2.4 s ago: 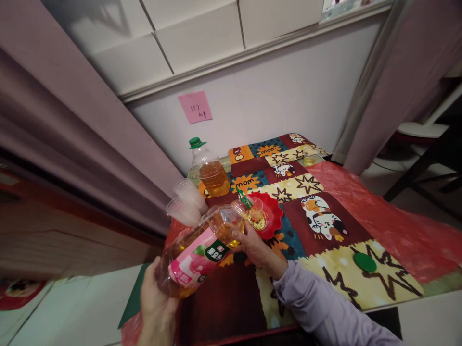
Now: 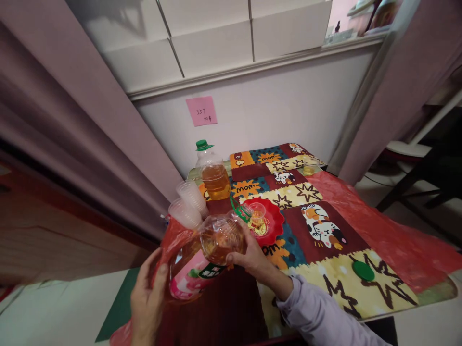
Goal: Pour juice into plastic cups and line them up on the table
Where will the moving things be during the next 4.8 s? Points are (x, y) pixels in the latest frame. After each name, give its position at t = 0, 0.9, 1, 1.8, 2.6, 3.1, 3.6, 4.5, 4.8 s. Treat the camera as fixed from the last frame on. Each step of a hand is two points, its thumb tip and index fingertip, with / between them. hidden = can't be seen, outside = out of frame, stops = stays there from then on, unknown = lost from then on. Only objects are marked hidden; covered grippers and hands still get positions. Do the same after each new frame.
open juice bottle with pink label: (208, 253) (208, 252) (208, 252) (192, 260) hidden hidden (180, 266) (186, 266) (186, 266)
clear plastic cup: (256, 218) (256, 218) (256, 218) (255, 216) (321, 173) (320, 174) (319, 176) stops
right hand: (224, 258)/(229, 218) (244, 247)/(243, 218) (251, 240)/(249, 219) (254, 216)/(255, 200) (317, 171)/(331, 162) (314, 172)/(328, 165) (311, 168)/(329, 161) (189, 202)/(182, 197) (196, 193)/(193, 195)

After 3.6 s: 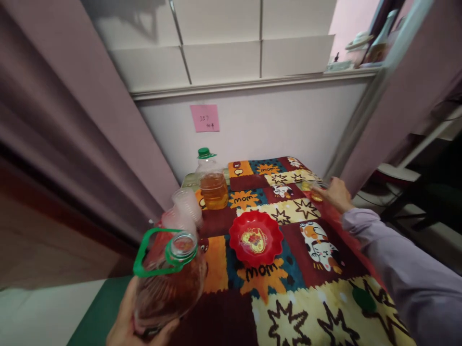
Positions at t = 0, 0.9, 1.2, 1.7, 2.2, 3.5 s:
open juice bottle with pink label: (169, 286) (177, 289) (177, 289) (178, 288) (179, 282) (194, 282)
clear plastic cup: hidden (185, 210) (188, 208) (183, 196) (254, 231) (256, 234)
left hand: (169, 308)/(136, 276) (181, 315)/(141, 279) (180, 315)/(140, 280) (181, 314)/(142, 278) (181, 309)/(148, 271) unknown
right hand: (311, 185)/(328, 179) (185, 213)/(178, 207) (193, 203)/(189, 205) (188, 192)/(188, 194) (256, 232)/(257, 238) (195, 324)/(205, 256)

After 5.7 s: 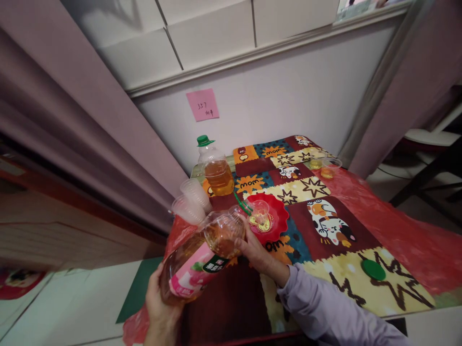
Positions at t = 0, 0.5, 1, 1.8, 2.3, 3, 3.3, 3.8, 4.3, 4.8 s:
right hand: (232, 243)/(232, 213) (233, 238)/(232, 214) (233, 236)/(234, 214) (236, 232)/(233, 214) (236, 230)/(232, 215) stops

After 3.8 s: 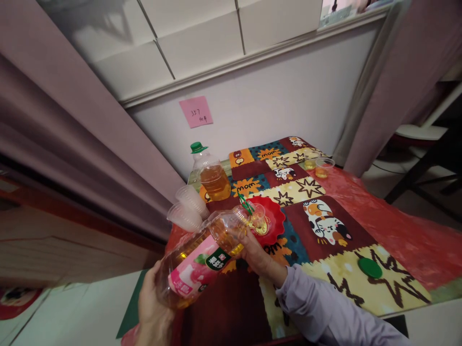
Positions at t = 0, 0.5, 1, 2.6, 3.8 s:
left hand: (166, 260)/(167, 257) (165, 261)/(169, 257) (165, 263)/(166, 259) (164, 262)/(168, 258) (190, 266)/(172, 242)
right hand: (235, 233)/(232, 219) (236, 233)/(229, 224) (236, 233)/(230, 222) (235, 233)/(230, 222) (202, 286)/(215, 236)

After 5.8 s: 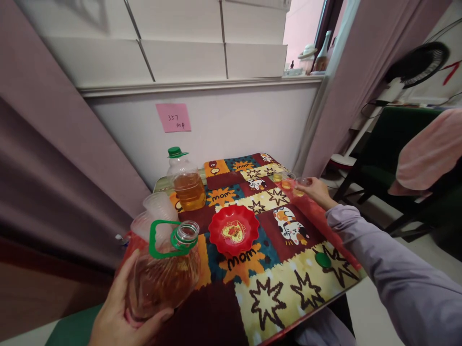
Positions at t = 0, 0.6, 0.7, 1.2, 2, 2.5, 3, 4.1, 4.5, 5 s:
open juice bottle with pink label: (165, 276) (154, 280) (155, 281) (163, 286) (163, 284) (166, 283) (159, 285) (162, 282) (163, 279) (167, 277)
clear plastic cup: hidden hidden hidden hidden (145, 234) (146, 230) (227, 222) (233, 228) (235, 227) (229, 233)
left hand: (165, 295)/(137, 254) (152, 302)/(122, 263) (156, 303)/(126, 260) (169, 317)/(131, 261) (169, 323)/(129, 266) (171, 323)/(130, 267) (163, 320)/(126, 265) (164, 310)/(129, 261) (166, 312)/(130, 261) (172, 316)/(133, 258)
right hand: (294, 185)/(304, 180) (290, 188)/(303, 184) (290, 188)/(302, 184) (255, 191)/(254, 186) (154, 233)/(151, 237) (152, 228)/(153, 230) (230, 216)/(231, 221) (231, 231)/(232, 211) (233, 230)/(232, 214) (210, 269)/(214, 228)

